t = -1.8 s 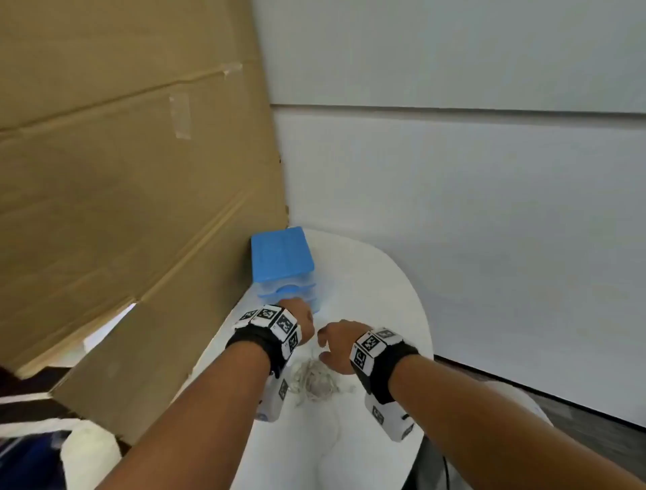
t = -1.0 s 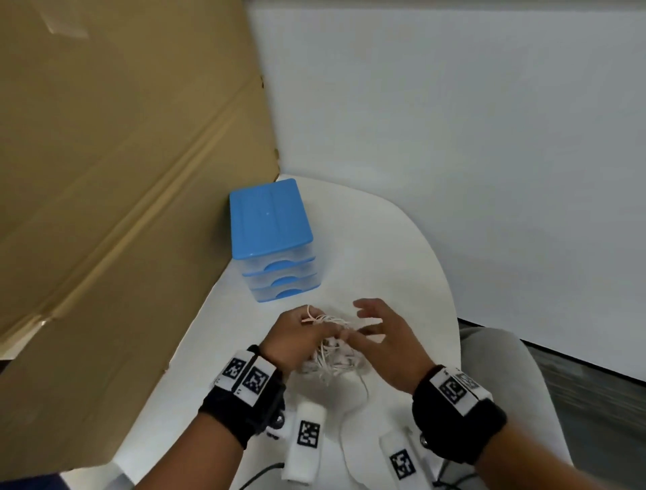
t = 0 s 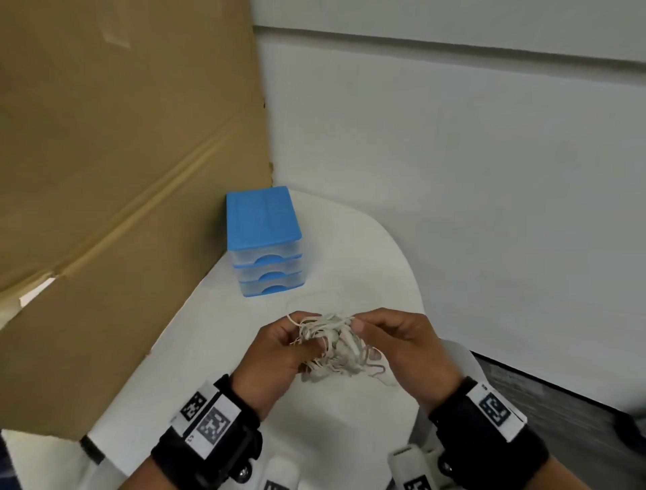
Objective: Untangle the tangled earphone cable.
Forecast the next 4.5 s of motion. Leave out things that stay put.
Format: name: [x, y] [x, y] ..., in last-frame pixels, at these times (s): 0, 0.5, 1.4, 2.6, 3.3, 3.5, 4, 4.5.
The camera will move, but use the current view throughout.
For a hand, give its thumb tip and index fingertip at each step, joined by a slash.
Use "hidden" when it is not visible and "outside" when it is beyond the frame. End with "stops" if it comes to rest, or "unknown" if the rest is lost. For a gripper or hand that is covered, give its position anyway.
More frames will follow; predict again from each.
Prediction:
tangled white earphone cable: [336, 346] [316, 348] [313, 358] [314, 350] [319, 339] [326, 347] [322, 355] [314, 352]
left hand: [323, 346]/[330, 328] [310, 339]/[328, 340] [303, 345]/[329, 338] [319, 346]/[314, 333] [316, 305]/[331, 320] [323, 311]/[333, 332] [323, 312]/[336, 333] [318, 306]/[337, 329]
right hand: [353, 324]/[347, 328] [335, 332]/[334, 338] [330, 347]/[323, 349] [356, 312]/[349, 316] [367, 305]/[352, 303] [356, 312]/[347, 311] [356, 319]/[341, 314] [336, 331]/[329, 332]

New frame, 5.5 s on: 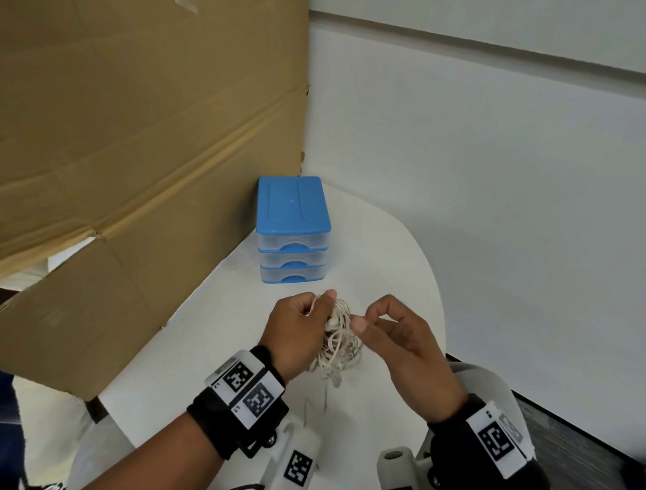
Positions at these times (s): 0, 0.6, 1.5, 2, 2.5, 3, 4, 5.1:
tangled white earphone cable: [338, 340] [328, 341] [330, 321] [304, 297] [309, 287] [317, 289] [325, 304] [306, 334]
left hand: [333, 288]/[323, 326] [322, 288]/[315, 323] [331, 292]/[330, 318] [294, 267]/[304, 282] [301, 257]/[314, 260] [314, 264]/[327, 258] [329, 300]/[330, 293] [316, 331]/[304, 331]
right hand: [356, 321]/[364, 332] [331, 341]/[327, 337] [365, 313]/[369, 316] [355, 334]/[362, 331] [336, 329]/[347, 340] [346, 303]/[348, 313] [351, 303]/[352, 290] [365, 308]/[364, 305]

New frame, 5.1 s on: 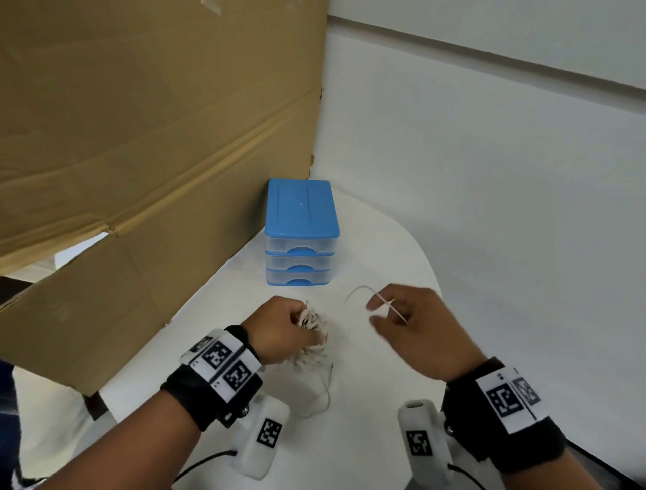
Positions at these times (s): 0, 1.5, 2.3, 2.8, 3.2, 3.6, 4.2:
tangled white earphone cable: [312, 338] [338, 334] [326, 340] [336, 346] [321, 381] [330, 395] [331, 380]
left hand: [322, 336]/[309, 335] [345, 300]/[336, 312] [335, 312]/[332, 319] [340, 316]/[318, 307] [322, 317]/[316, 328] [348, 376]/[344, 368] [336, 343]/[345, 346]
right hand: [372, 316]/[372, 313] [354, 317]/[363, 310] [337, 305]/[332, 323] [349, 312]/[351, 321] [372, 284]/[360, 262] [416, 248]/[393, 254] [345, 325]/[360, 348]

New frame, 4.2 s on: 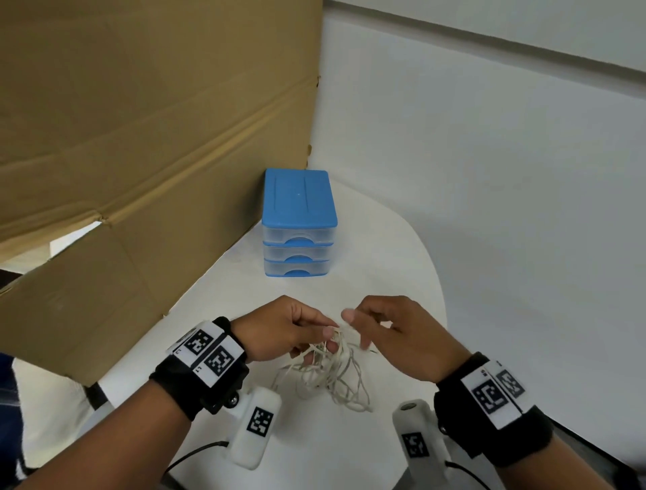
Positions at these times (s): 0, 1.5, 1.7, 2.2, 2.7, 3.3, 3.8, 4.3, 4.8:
tangled white earphone cable: [329, 369] [331, 341] [329, 336] [341, 343] [339, 342] [307, 304] [295, 301] [314, 306] [317, 310]
left hand: [334, 332]/[343, 335] [341, 312]/[343, 315] [336, 310]/[337, 309] [336, 321]/[332, 321] [320, 306]/[319, 308] [286, 272]/[292, 282] [279, 259]/[285, 266] [321, 295]/[304, 273] [334, 296]/[319, 280]
right hand: [342, 314]/[358, 337] [341, 316]/[346, 334] [340, 321]/[343, 336] [367, 297]/[360, 300] [395, 261]/[402, 299] [456, 254]/[442, 226] [440, 273]/[456, 238] [391, 297]/[393, 278] [340, 306]/[340, 318]

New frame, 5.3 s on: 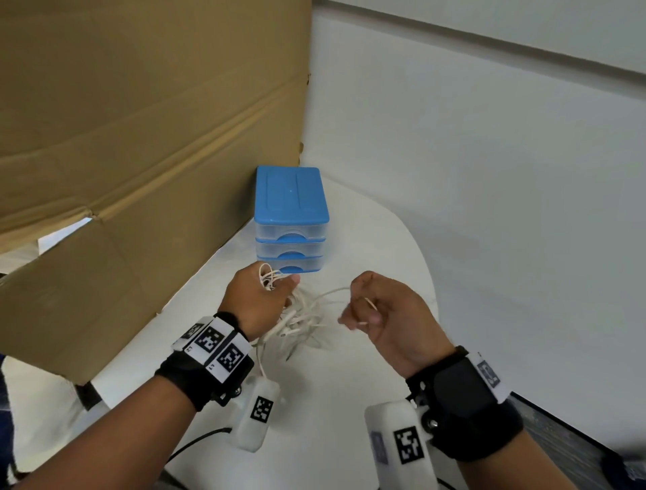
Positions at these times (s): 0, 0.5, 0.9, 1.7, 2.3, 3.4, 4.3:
tangled white earphone cable: [294, 315] [281, 336] [267, 328] [277, 305] [279, 298] [324, 320] [305, 322]
left hand: [296, 271]/[279, 287] [283, 304]/[270, 309] [254, 295]/[248, 298] [274, 258]/[265, 272] [274, 252]/[265, 270] [321, 280]/[327, 280] [326, 285]/[328, 293]
right hand: [349, 289]/[358, 299] [392, 224]/[393, 228] [410, 248]/[409, 258] [357, 315]/[379, 326] [309, 304]/[311, 307] [336, 290]/[339, 298] [326, 302]/[321, 298]

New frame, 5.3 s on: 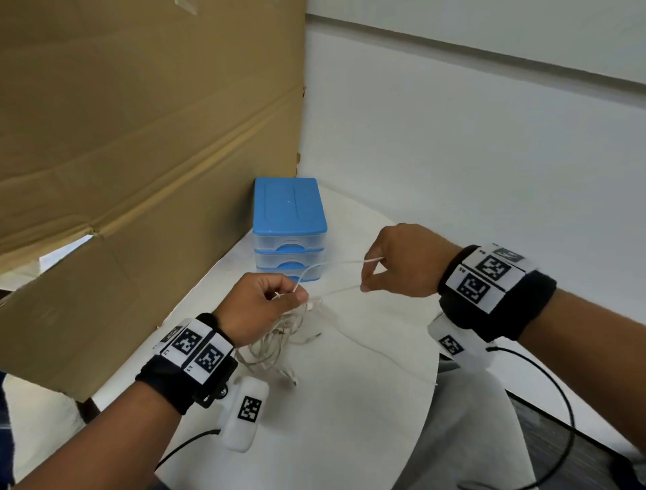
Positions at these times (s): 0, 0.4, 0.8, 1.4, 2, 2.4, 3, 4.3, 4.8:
tangled white earphone cable: [276, 338] [281, 346] [277, 345] [283, 344] [276, 359] [270, 349] [294, 341] stops
left hand: [306, 292]/[306, 300] [317, 303]/[313, 316] [310, 295]/[306, 312] [317, 291]/[309, 307] [316, 314]/[305, 333] [299, 298]/[300, 307] [303, 300]/[314, 289] [297, 297]/[312, 286] [295, 297]/[314, 290]
right hand: [359, 282]/[369, 283] [420, 162]/[422, 161] [348, 188]/[347, 199] [320, 282]/[331, 296] [445, 129]/[454, 154] [378, 255]/[377, 246] [319, 293]/[324, 299] [326, 280]/[324, 281] [308, 330]/[312, 317]

